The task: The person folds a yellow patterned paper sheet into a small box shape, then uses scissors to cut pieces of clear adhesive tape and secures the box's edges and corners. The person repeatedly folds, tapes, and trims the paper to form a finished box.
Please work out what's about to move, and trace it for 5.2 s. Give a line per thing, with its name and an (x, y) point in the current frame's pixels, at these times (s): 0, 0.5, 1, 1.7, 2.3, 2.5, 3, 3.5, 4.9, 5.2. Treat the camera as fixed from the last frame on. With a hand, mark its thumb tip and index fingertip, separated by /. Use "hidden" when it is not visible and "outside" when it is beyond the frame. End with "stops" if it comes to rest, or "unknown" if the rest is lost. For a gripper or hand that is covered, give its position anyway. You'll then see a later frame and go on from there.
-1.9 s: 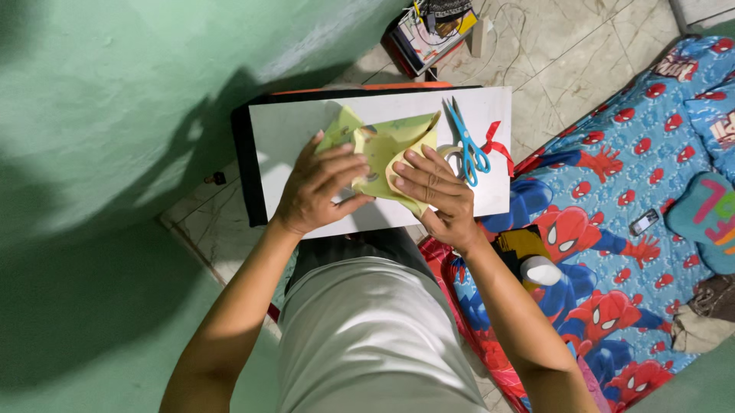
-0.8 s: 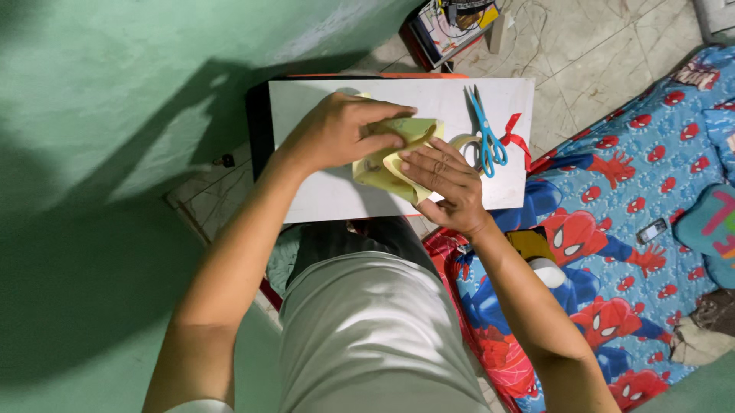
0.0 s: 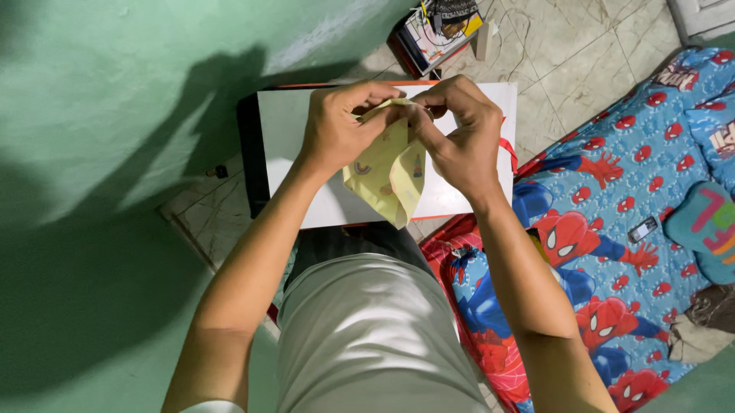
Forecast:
yellow patterned paper-wrapped box: (386, 158) (384, 155) (383, 150) (400, 137) (396, 143) (397, 145) (397, 145) (398, 145) (394, 156) (387, 152)
left hand: (391, 107)/(396, 91) (397, 128)/(391, 106) (399, 123)/(387, 104) (405, 123)/(364, 91) (415, 128)/(374, 90) (409, 127)/(376, 92) (411, 129)/(377, 98) (405, 133)/(367, 106) (383, 189)/(386, 158) (377, 167)/(383, 157)
right hand: (415, 108)/(419, 105) (419, 105)/(418, 93) (393, 216)/(413, 150) (388, 187)/(390, 183) (435, 191)/(409, 165) (430, 196)/(394, 175) (414, 204)/(421, 192) (392, 195)/(392, 195) (478, 162)/(476, 161) (466, 165)/(471, 156)

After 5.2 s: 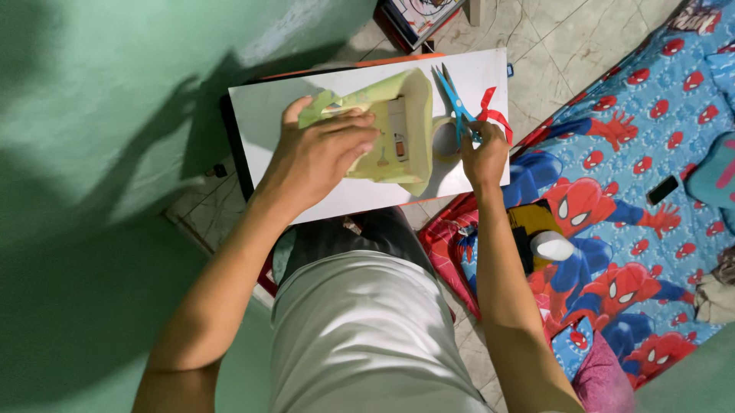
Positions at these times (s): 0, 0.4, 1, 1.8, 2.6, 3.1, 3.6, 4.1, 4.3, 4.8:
yellow patterned paper-wrapped box: (377, 131) (287, 89) stops
blue scissors: (458, 108) (452, 104) (436, 108) (464, 121) (458, 114) (424, 106) (450, 137) (438, 138) (436, 138) (446, 135)
roll of clear adhesive tape: (446, 139) (446, 139) (409, 140) (417, 165) (422, 155) (391, 142) (378, 130) (383, 123) (382, 121) (388, 122)
left hand: (367, 149)/(372, 137) (385, 218)/(384, 217) (407, 145)/(394, 117) (409, 146)/(410, 123) (427, 129)/(421, 125) (396, 112)/(395, 112) (387, 101)/(386, 100) (388, 97)/(388, 99) (384, 91)/(383, 95) (396, 100)/(394, 101)
right hand: (467, 133)/(472, 123) (456, 132)/(463, 125) (439, 136)/(443, 113) (439, 173)/(447, 140) (420, 155)/(441, 125) (393, 139)/(404, 116) (454, 174)/(459, 139) (437, 175)/(439, 134) (434, 177)/(437, 135) (449, 175)/(452, 129)

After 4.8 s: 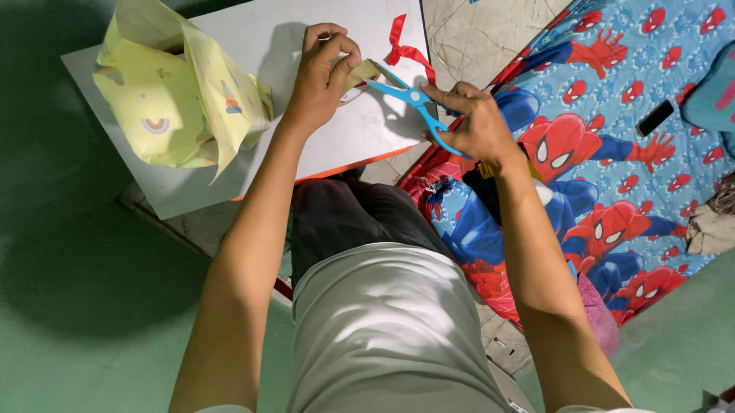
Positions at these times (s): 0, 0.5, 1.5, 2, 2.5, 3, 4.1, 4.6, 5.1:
blue scissors: (415, 98) (404, 82) (404, 72) (400, 75) (406, 82) (375, 74) (393, 53) stops
roll of clear adhesive tape: (355, 81) (357, 62) (351, 57) (357, 53) (352, 81) (385, 115) (361, 104) (378, 84) (425, 105)
left hand: (355, 57)/(352, 58) (359, 56)/(355, 58) (354, 35)/(350, 40) (363, 71)/(333, 43) (360, 80)/(323, 47) (384, 148)/(345, 119) (372, 113)/(337, 89) (392, 146)/(356, 105) (402, 248)/(405, 195)
right hand: (425, 140)/(425, 86) (424, 115)/(413, 70) (426, 106)/(414, 62) (408, 109)/(410, 72) (402, 113)/(423, 88) (385, 135)/(389, 118) (372, 109)/(371, 108) (380, 94)/(379, 97) (461, 135)/(435, 148)

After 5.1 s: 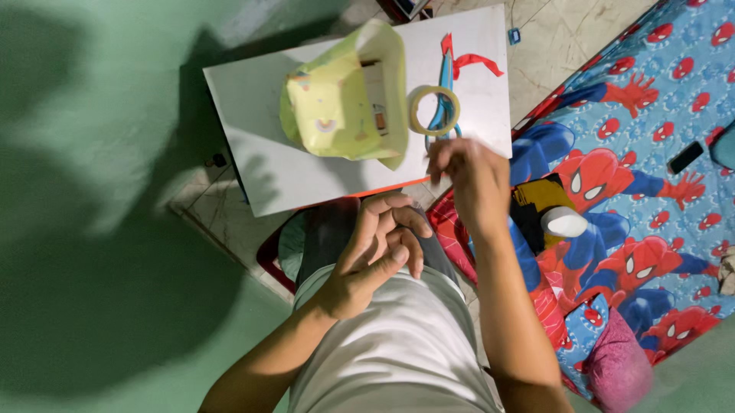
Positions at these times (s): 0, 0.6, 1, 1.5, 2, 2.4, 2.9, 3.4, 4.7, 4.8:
yellow patterned paper-wrapped box: (348, 99) (348, 99) (348, 99) (336, 118) (327, 115) (322, 111) (342, 113) (345, 112) (345, 109) (341, 107)
small piece of clear tape: hidden (386, 177) (390, 167) (364, 137) (341, 122) hidden hidden hidden hidden hidden
left hand: (404, 248)/(409, 198) (359, 246)/(370, 183) (328, 152)/(317, 110) (334, 156)/(335, 119) (324, 148)/(326, 118) (323, 151)/(321, 109) (314, 144)/(325, 115) (316, 144)/(321, 126) (320, 138)/(318, 129) (321, 135)/(331, 106)
right hand: (466, 144)/(442, 157) (396, 187)/(402, 181) (392, 158)/(403, 160) (371, 138)/(373, 142) (342, 118)/(349, 127) (353, 110)/(361, 113) (388, 118)/(396, 118) (385, 106)/(396, 107) (382, 93)/(388, 89) (371, 102)/(376, 95)

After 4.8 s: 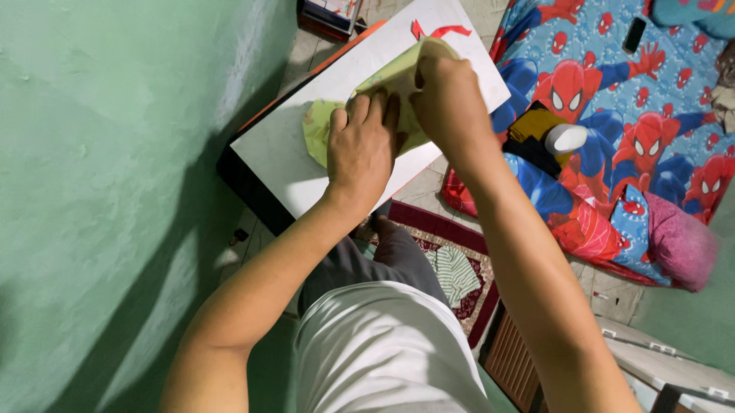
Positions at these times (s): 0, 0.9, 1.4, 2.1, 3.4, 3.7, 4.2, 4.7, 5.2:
yellow patterned paper-wrapped box: (390, 103) (397, 99) (405, 94) (381, 124) (370, 95) (375, 99) (374, 107) (383, 113) (368, 120)
left hand: (385, 135)/(382, 105) (395, 127)/(396, 106) (403, 56)/(385, 67) (408, 169)/(411, 152) (408, 113)/(396, 108) (405, 129)/(396, 124) (400, 136)/(385, 136) (415, 144)/(404, 143) (356, 111)/(338, 102)
right hand: (418, 84)/(419, 75) (494, 117)/(503, 84) (412, 148)/(432, 110) (421, 153)/(425, 137) (416, 125)/(423, 109) (474, 55)/(472, 38) (449, 125)/(439, 115) (461, 124)/(451, 114) (427, 160)/(398, 102)

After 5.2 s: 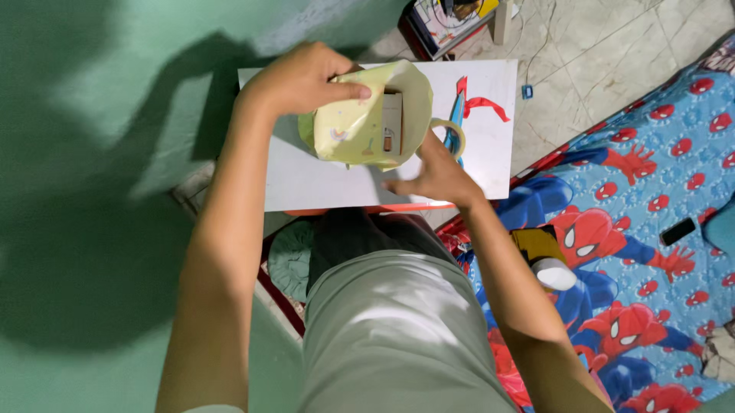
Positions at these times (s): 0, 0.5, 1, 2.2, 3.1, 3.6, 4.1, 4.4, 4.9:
yellow patterned paper-wrapped box: (367, 115) (367, 126) (364, 121) (355, 107) (352, 105) (356, 103) (355, 112) (353, 113) (360, 110)
left hand: (361, 98)/(354, 83) (398, 78)/(405, 63) (364, 192)/(356, 126) (376, 144)/(368, 134) (374, 126)/(358, 107) (365, 148)/(340, 91) (366, 157)/(336, 102) (356, 158)/(331, 104) (353, 104)/(334, 68)
right hand: (394, 185)/(403, 119) (376, 158)/(383, 117) (376, 172)/(399, 120) (374, 155)/(368, 134) (371, 144)/(370, 133) (371, 135)/(376, 131) (360, 157)/(347, 129) (375, 169)/(370, 132) (372, 163)/(368, 132)

